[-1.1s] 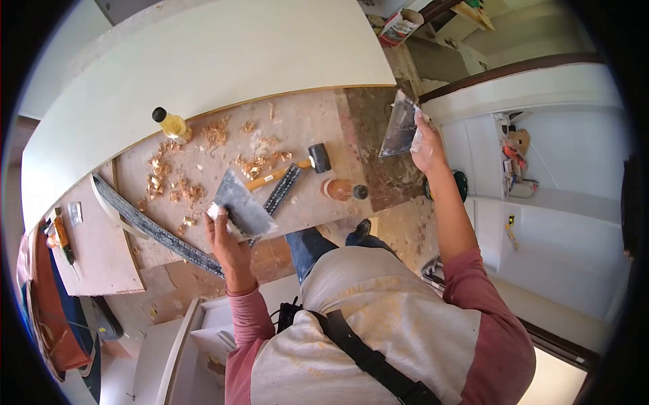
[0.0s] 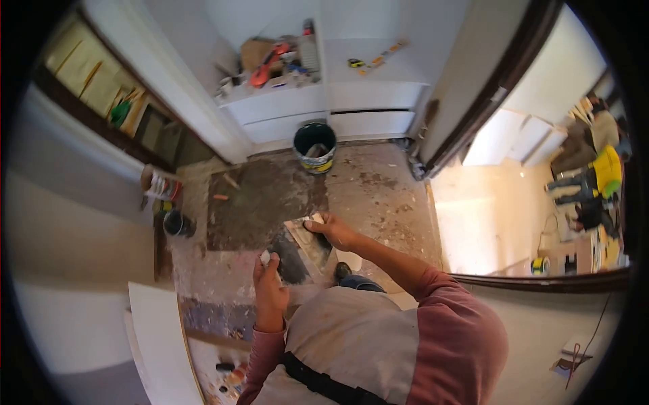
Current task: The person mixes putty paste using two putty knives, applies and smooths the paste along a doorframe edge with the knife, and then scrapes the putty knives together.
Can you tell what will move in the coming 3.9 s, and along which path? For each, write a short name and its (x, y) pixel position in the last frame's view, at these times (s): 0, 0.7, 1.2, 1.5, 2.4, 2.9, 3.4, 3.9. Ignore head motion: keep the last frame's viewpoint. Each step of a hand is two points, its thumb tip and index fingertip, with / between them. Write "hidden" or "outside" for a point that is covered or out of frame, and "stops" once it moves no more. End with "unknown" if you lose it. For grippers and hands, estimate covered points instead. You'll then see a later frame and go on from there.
wide steel putty knife: (284, 258) (383, 176) (447, 152) (501, 146) (571, 161) (593, 163) (600, 168) (599, 165)
wide steel putty knife: (312, 241) (411, 169) (475, 150) (520, 166) (571, 194) (591, 180) (601, 178) (602, 172)
left hand: (275, 257)/(277, 251) (385, 163)/(393, 169) (450, 139)/(454, 148) (502, 137)/(505, 143) (571, 154)/(570, 156) (593, 159)/(591, 158) (600, 170)/(599, 166) (600, 169)/(600, 165)
right hand: (305, 224)/(303, 226) (420, 163)/(410, 161) (484, 148)/(478, 145) (525, 163)/(522, 163) (574, 194)/(572, 195) (594, 181)/(592, 182) (602, 179)/(601, 180) (603, 172)/(603, 174)

